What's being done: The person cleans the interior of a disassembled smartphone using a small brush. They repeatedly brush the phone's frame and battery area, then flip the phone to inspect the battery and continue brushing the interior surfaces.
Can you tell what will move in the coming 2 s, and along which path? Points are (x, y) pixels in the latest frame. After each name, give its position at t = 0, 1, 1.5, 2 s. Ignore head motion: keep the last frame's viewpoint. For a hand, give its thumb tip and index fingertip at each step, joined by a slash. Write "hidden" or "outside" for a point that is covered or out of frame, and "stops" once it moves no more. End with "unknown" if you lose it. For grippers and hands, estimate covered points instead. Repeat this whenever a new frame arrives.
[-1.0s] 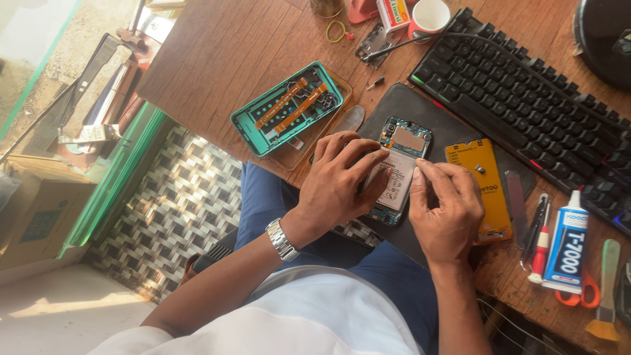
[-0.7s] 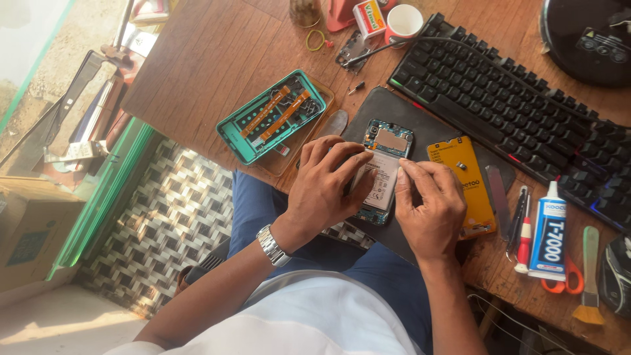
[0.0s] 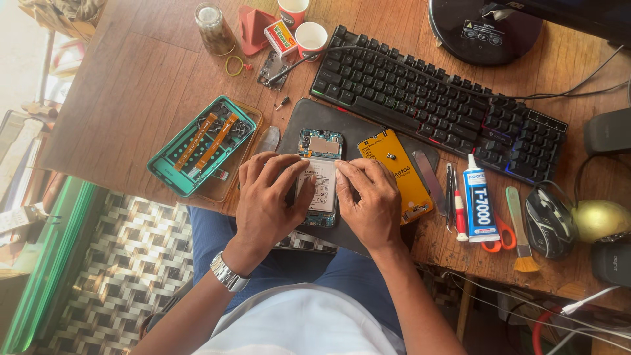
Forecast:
right hand: (339, 175)/(339, 162) (330, 174)/(328, 162) (363, 169)/(363, 154) (355, 166)/(359, 152)

